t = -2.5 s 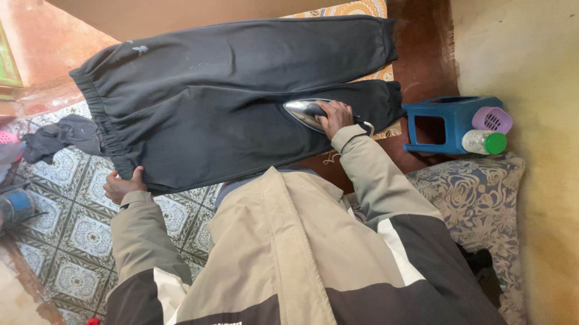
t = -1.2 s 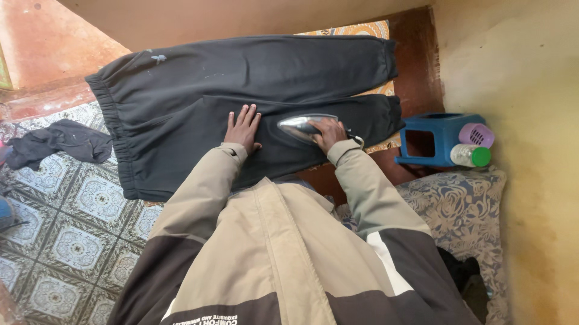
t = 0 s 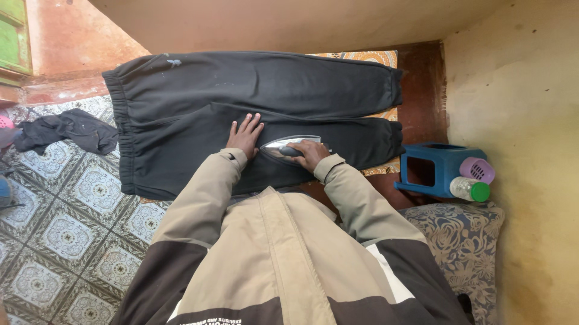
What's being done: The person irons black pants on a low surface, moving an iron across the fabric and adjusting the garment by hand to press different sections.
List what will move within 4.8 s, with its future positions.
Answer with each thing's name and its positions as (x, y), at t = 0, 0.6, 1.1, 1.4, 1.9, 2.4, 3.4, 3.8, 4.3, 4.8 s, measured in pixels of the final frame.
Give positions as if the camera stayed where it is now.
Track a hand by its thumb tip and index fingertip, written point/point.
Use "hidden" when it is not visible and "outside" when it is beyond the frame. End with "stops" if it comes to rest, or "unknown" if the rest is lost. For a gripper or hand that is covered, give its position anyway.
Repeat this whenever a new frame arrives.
silver clothes iron: (292, 149) (297, 141) (279, 150) (289, 156) (265, 144) (259, 151) (282, 148) (296, 132) (312, 137) (347, 143)
black pants: (246, 116) (251, 115) (253, 117) (254, 116) (253, 116) (256, 118) (259, 105) stops
left hand: (256, 152)/(261, 123) (153, 175)/(129, 173) (147, 166)/(135, 170) (144, 167)/(136, 167) (139, 170)/(135, 165) (140, 171)/(136, 166) (221, 149)/(216, 130) (253, 149)/(253, 109) stops
right hand: (292, 160)/(289, 145) (294, 145)/(297, 130) (279, 160)/(276, 145) (293, 166)/(287, 151) (263, 150)/(265, 133) (258, 159)/(256, 143) (281, 155)/(283, 140) (299, 135)/(306, 120) (312, 141)/(315, 126) (349, 143)/(357, 136)

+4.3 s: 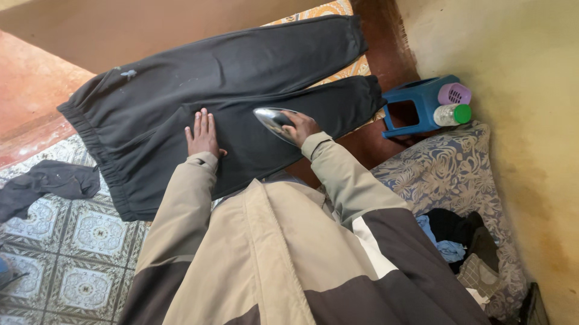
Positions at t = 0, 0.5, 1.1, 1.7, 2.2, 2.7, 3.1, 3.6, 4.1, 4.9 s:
silver clothes iron: (281, 125) (320, 118) (334, 111) (358, 103) (367, 111) (361, 95) (335, 108) (312, 111) (303, 126) (273, 141)
right hand: (282, 129)/(281, 113) (323, 118)/(329, 108) (338, 102)/(338, 107) (358, 97)/(362, 99) (365, 108)/(371, 108) (359, 89)/(365, 92) (333, 105)/(337, 109) (309, 108)/(315, 110) (302, 129)/(305, 118) (274, 142)/(279, 132)

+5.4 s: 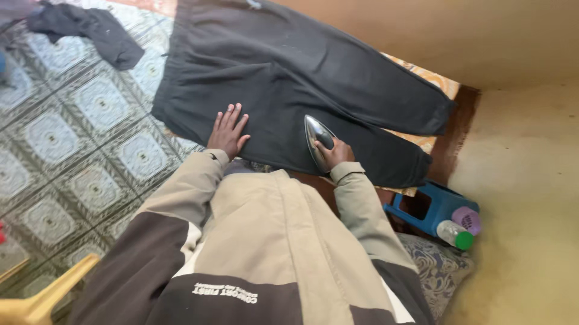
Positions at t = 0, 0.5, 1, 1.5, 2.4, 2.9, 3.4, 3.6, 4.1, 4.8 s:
silver clothes iron: (319, 143) (292, 135) (280, 135) (311, 127) (283, 128) (279, 128) (257, 109) (261, 110) (251, 120) (248, 122)
black pants: (299, 90) (299, 90) (286, 89) (301, 89) (313, 92) (309, 92) (312, 91) stops
left hand: (248, 135)/(246, 114) (211, 145)/(193, 130) (171, 139)/(141, 143) (171, 139)/(163, 136) (205, 87)/(187, 83) (192, 81)/(190, 78) (193, 79)/(192, 76) (193, 83)/(190, 81) (205, 125)/(177, 115) (203, 127)/(189, 131)
right hand: (317, 140)/(325, 137) (285, 138)/(298, 131) (274, 139)/(288, 130) (309, 124)/(317, 121) (281, 134)/(290, 127) (276, 132)/(284, 126) (252, 116)/(264, 110) (255, 113)/(268, 111) (246, 128)/(254, 122) (243, 131)/(250, 122)

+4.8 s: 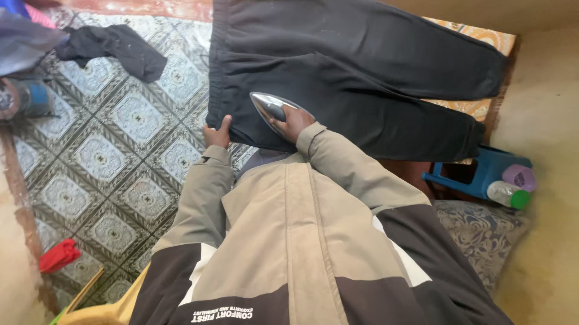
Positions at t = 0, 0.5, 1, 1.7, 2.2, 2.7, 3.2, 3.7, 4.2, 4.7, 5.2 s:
silver clothes iron: (276, 113) (266, 120) (282, 120) (323, 121) (329, 114) (324, 114) (320, 83) (340, 104) (345, 114) (356, 112) (374, 116)
black pants: (344, 78) (340, 75) (337, 73) (333, 74) (329, 68) stops
left hand: (229, 115)/(214, 119) (235, 124)/(216, 121) (232, 124)/(215, 121) (231, 121)/(215, 111) (243, 112)/(205, 90) (292, 96)/(301, 63) (288, 98)/(297, 56) stops
right hand: (272, 122)/(278, 113) (260, 133)/(267, 123) (282, 126)/(284, 119) (323, 126)/(325, 121) (330, 112)/(341, 105) (321, 115)/(331, 103) (317, 85)/(326, 83) (337, 105)/(347, 101) (347, 112)/(350, 114) (359, 109)/(360, 113) (373, 116)/(377, 116)

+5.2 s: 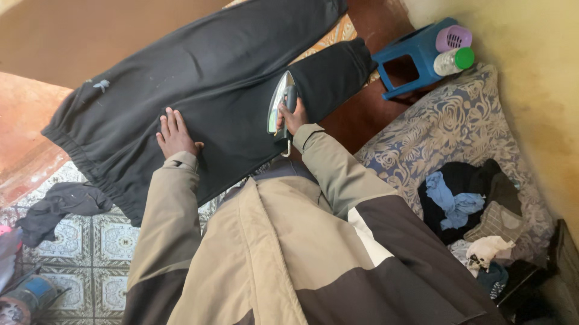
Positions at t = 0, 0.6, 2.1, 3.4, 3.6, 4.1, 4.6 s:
silver clothes iron: (283, 105) (302, 103) (347, 79) (300, 112) (298, 108) (300, 102) (272, 139)
black pants: (206, 99) (206, 99) (206, 99) (206, 99) (206, 99) (206, 99) (192, 119)
left hand: (203, 147)/(175, 112) (203, 147)/(176, 111) (250, 160)/(215, 136) (247, 164)/(217, 152) (246, 163)/(215, 151) (245, 165)/(216, 156) (221, 182)/(228, 187)
right hand: (280, 106)/(286, 102) (300, 104)/(304, 100) (343, 79)/(348, 70) (310, 115)/(298, 101) (306, 110)/(297, 94) (311, 107)/(300, 91) (281, 144)/(269, 131)

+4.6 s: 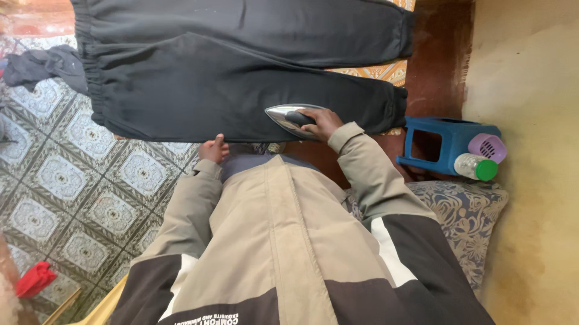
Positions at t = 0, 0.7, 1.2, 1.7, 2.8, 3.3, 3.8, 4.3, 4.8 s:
silver clothes iron: (297, 120) (328, 113) (311, 119) (272, 108) (257, 109) (260, 124) (246, 101) (252, 100) (235, 120)
black pants: (235, 56) (238, 61) (233, 66) (237, 67) (231, 70) (242, 74) (250, 78) (257, 78) (265, 79)
left hand: (219, 132)/(221, 141) (220, 138)/(222, 142) (224, 142)/(225, 147) (221, 140)/(225, 144) (223, 144)/(225, 148) (207, 143)/(211, 146) (222, 146)/(224, 150) (163, 150)/(172, 156) (156, 129)/(142, 132)
right hand: (302, 129)/(298, 111) (336, 120)/(335, 102) (317, 126)/(318, 108) (277, 114)/(276, 97) (263, 112)/(260, 92) (265, 129)/(260, 110) (252, 113)/(252, 92) (258, 110)/(260, 89) (241, 125)/(240, 104)

